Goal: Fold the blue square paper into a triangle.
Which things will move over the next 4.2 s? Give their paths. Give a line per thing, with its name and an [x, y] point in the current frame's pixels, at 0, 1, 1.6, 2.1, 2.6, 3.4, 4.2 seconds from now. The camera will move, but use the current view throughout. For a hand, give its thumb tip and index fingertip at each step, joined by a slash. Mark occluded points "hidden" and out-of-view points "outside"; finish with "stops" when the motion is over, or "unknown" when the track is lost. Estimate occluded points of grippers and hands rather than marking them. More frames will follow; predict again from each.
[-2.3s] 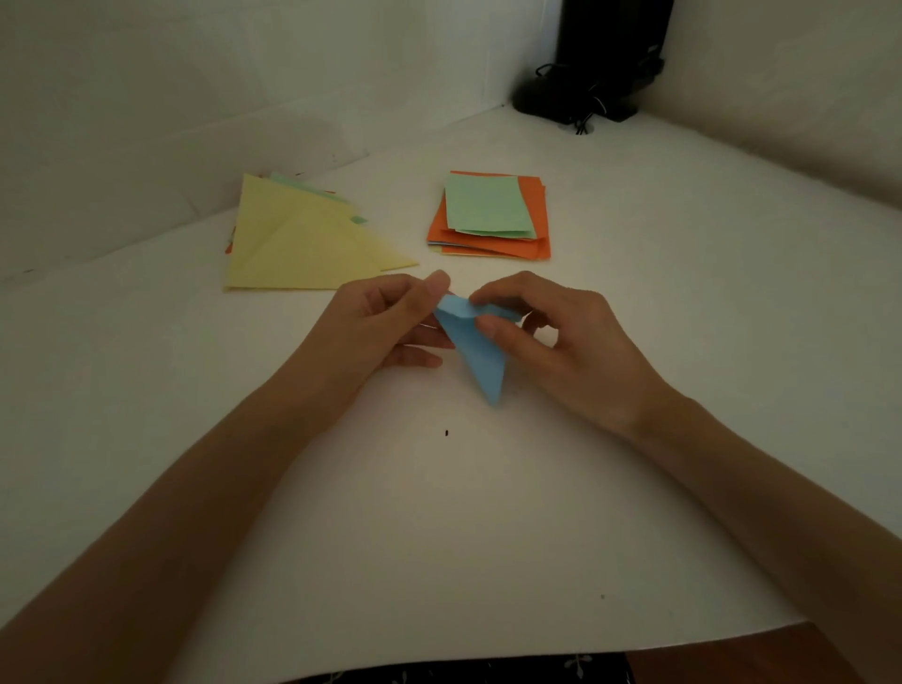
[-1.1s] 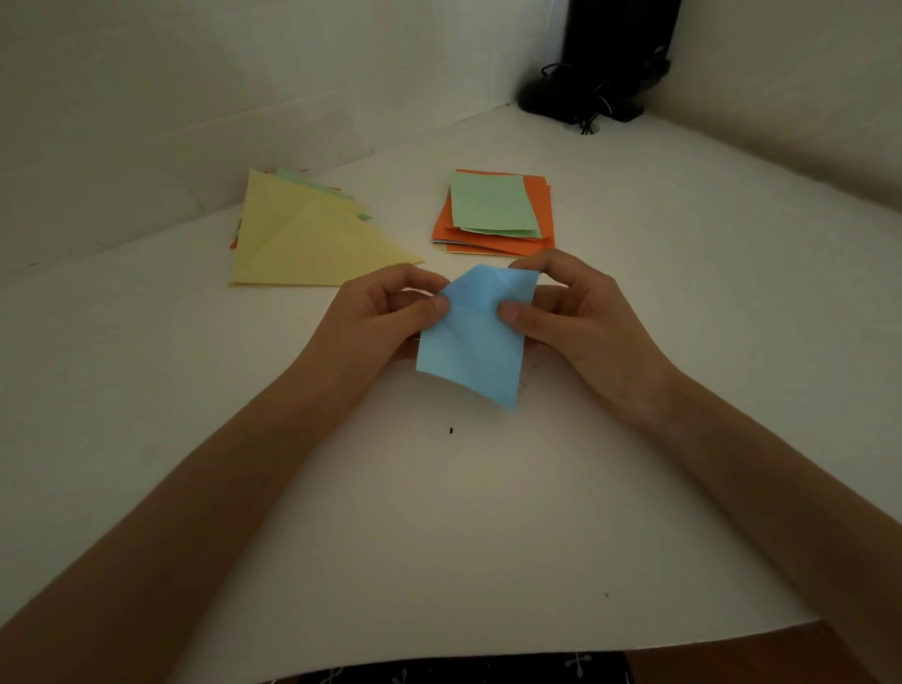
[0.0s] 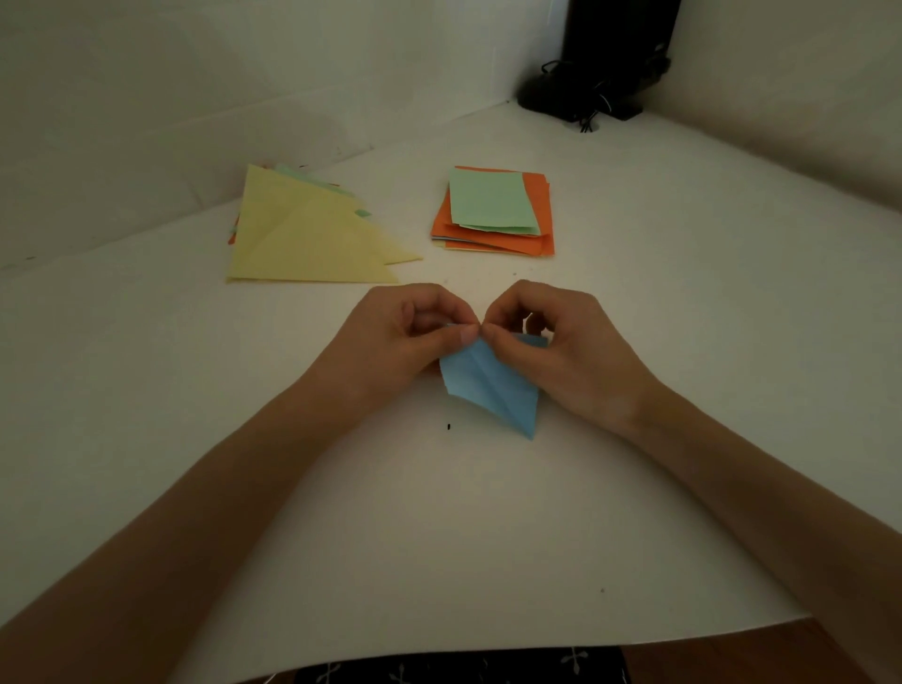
blue square paper: [493, 377] [467, 287] [500, 280] [494, 287] [492, 291] [498, 275] [482, 267]
left hand: [473, 332]/[480, 329] [414, 272]/[433, 265] [439, 301]/[467, 279] [465, 301]/[470, 301] [467, 299]/[468, 316] [462, 285]/[461, 312] [444, 278]/[442, 310]
right hand: [483, 328]/[481, 333] [473, 339]/[461, 280] [505, 281]/[523, 281] [502, 291]/[530, 292] [503, 295]/[534, 290] [516, 259]/[507, 281] [535, 264]/[529, 290]

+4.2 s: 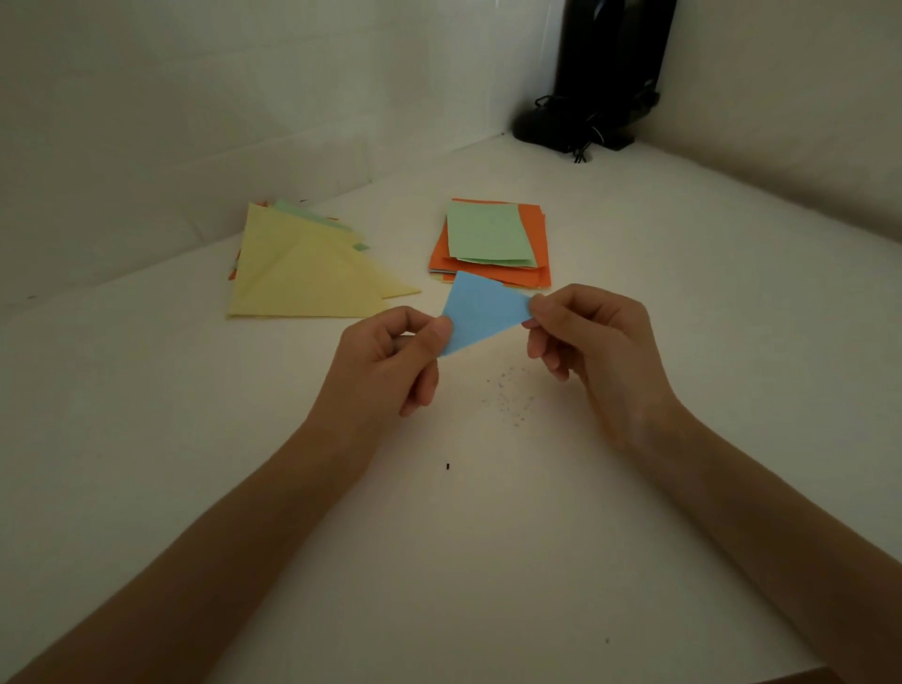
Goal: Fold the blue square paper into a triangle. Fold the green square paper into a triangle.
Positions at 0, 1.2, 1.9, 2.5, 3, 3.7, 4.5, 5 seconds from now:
blue square paper: [479, 309] [336, 285] [301, 296] stops
green square paper: [489, 233] [477, 225] [422, 296] [454, 306] [456, 303] [439, 290] [426, 356] [427, 359]
left hand: [442, 316]/[440, 348] [295, 312]/[322, 294] [418, 298]/[434, 278] [433, 311]/[457, 298] [461, 328]/[460, 298] [435, 305]/[437, 294] [445, 324]/[439, 281] [433, 319]/[441, 301]
right hand: [532, 301]/[526, 327] [471, 254]/[476, 260] [441, 351]/[435, 334] [492, 299]/[500, 314] [488, 301]/[509, 325] [469, 317]/[467, 320] [469, 332]/[475, 340] [469, 329]/[478, 337]

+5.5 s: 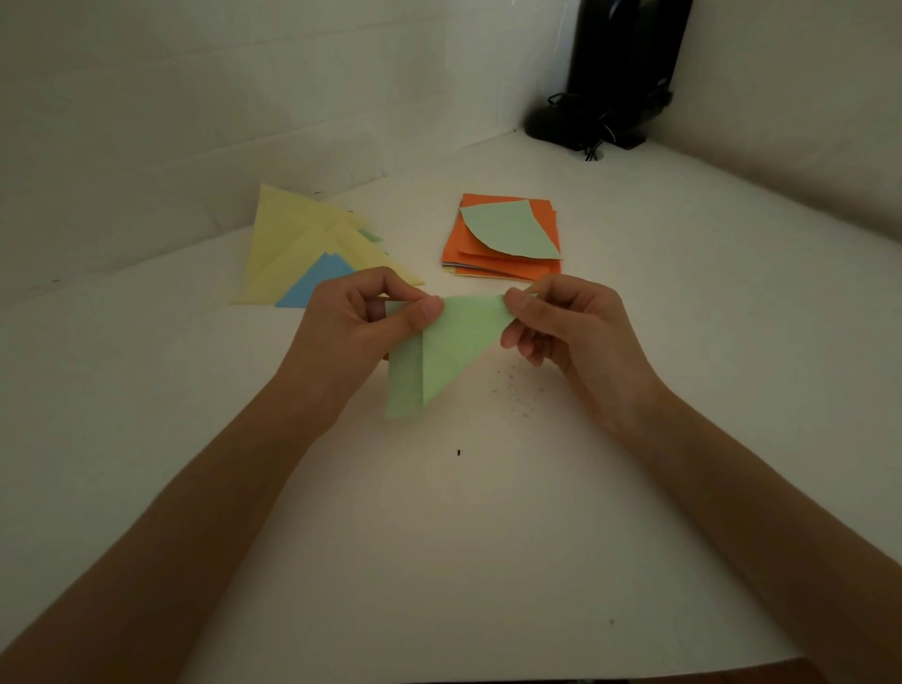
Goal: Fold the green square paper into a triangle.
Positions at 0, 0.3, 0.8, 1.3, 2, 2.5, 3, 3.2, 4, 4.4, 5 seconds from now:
green square paper: [441, 346] [440, 352] [434, 388] [435, 387] [437, 380] [463, 338] [427, 290] [435, 290] [457, 324] [459, 327] [455, 318]
left hand: [440, 303]/[429, 310] [437, 314]/[430, 317] [459, 337]/[457, 348] [459, 345]/[437, 353] [452, 329]/[432, 340] [469, 322]/[453, 315] [427, 287]/[425, 286] [440, 294]/[437, 285] [444, 366]/[468, 359] [438, 382]/[484, 360] [439, 380]/[479, 359]
right hand: [507, 296]/[506, 317] [510, 296]/[508, 328] [476, 326]/[485, 341] [467, 345]/[488, 313] [470, 316]/[507, 268] [489, 316]/[501, 270] [481, 342]/[468, 323] [486, 333]/[492, 328] [481, 352]/[488, 326] [505, 351]/[488, 329] [534, 343]/[477, 340]

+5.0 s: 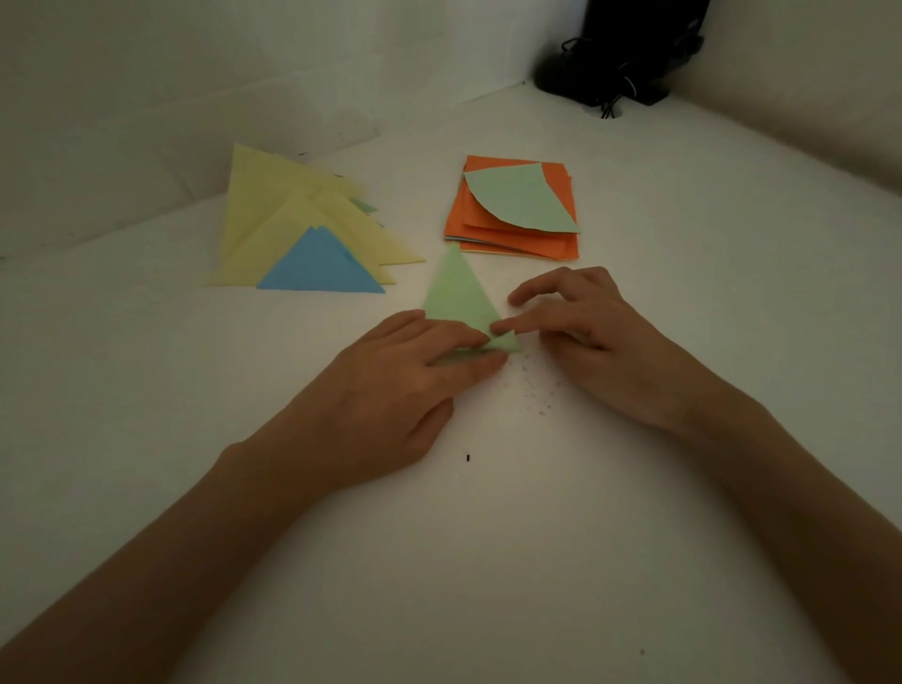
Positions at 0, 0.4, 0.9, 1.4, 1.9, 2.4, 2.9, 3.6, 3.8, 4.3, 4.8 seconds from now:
green square paper: [461, 302] [462, 300] [465, 302] [465, 304] [469, 322] [456, 318] [448, 312] [451, 311] [449, 311] [451, 304] [449, 315]
left hand: [444, 374]/[488, 348] [448, 377]/[482, 346] [461, 387]/[478, 356] [462, 388]/[479, 355] [463, 372]/[470, 306] [473, 369]/[462, 335] [455, 341]/[449, 337] [436, 313]/[415, 331] [428, 311]/[407, 315] [447, 365]/[460, 340] [430, 368]/[414, 355]
right hand: [550, 330]/[486, 326] [563, 331]/[487, 322] [509, 343]/[490, 325] [509, 332]/[496, 329] [488, 374]/[491, 340] [494, 357]/[499, 348] [498, 351]/[499, 333] [499, 314]/[492, 302] [497, 313]/[489, 304] [503, 305]/[484, 297] [502, 306]/[482, 297]

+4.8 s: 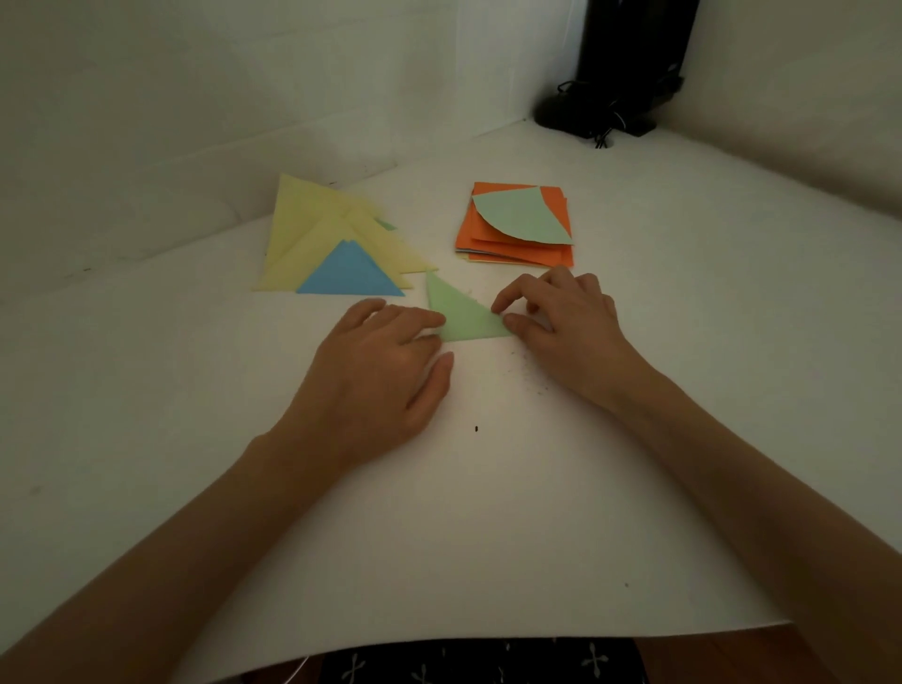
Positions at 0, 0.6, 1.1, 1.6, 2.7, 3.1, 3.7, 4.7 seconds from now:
green square paper: [459, 313] [459, 309] [456, 314] [434, 306] [428, 333] [426, 336] [421, 317] [453, 296]
left hand: [444, 355]/[429, 348] [452, 366]/[477, 323] [429, 338]/[451, 312] [416, 319]/[406, 233] [431, 320]/[437, 269] [414, 344]/[439, 295] [417, 294]/[417, 294] [435, 285]/[445, 281]
right hand: [505, 305]/[489, 299] [506, 290]/[531, 295] [492, 327]/[486, 310] [491, 325]/[490, 328] [465, 370]/[466, 372] [473, 358]/[470, 352] [467, 351]/[448, 339] [489, 321]/[492, 312]

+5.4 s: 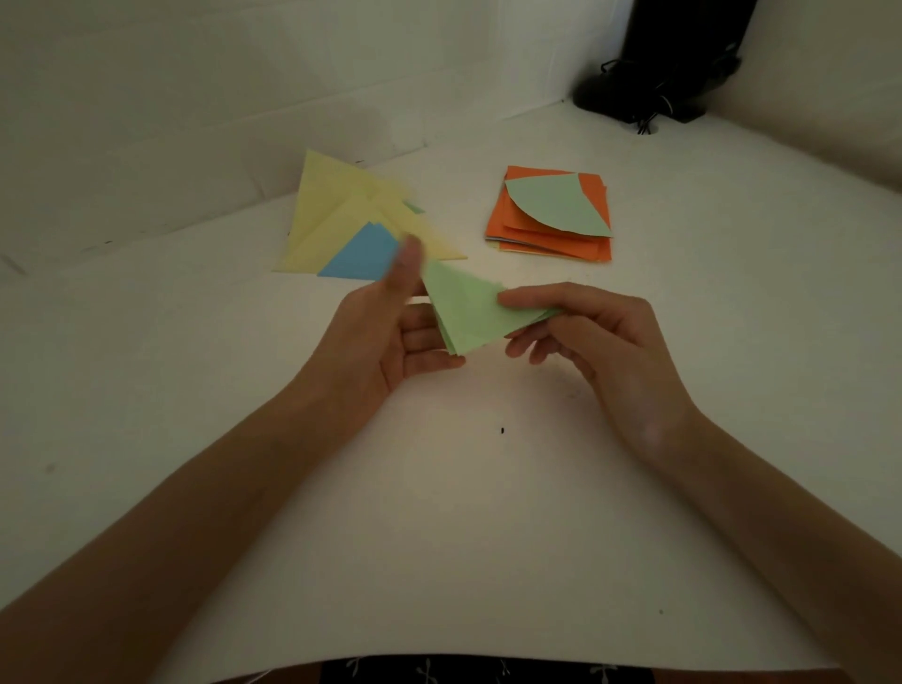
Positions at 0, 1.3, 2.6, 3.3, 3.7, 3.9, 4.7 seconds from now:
green square paper: [475, 309] [499, 327] [503, 335] [473, 359] [472, 353] [472, 336] [473, 319]
left hand: [421, 250]/[467, 283] [520, 396]/[519, 316] [492, 328]/[487, 326] [463, 330]/[466, 330] [459, 351]/[448, 373] [461, 329]/[430, 374] [410, 241]/[421, 253]
right hand: [550, 321]/[501, 300] [554, 322]/[538, 305] [545, 304]/[532, 288] [494, 321]/[490, 330] [486, 286]/[482, 275] [485, 269]/[484, 238] [460, 320]/[462, 319]

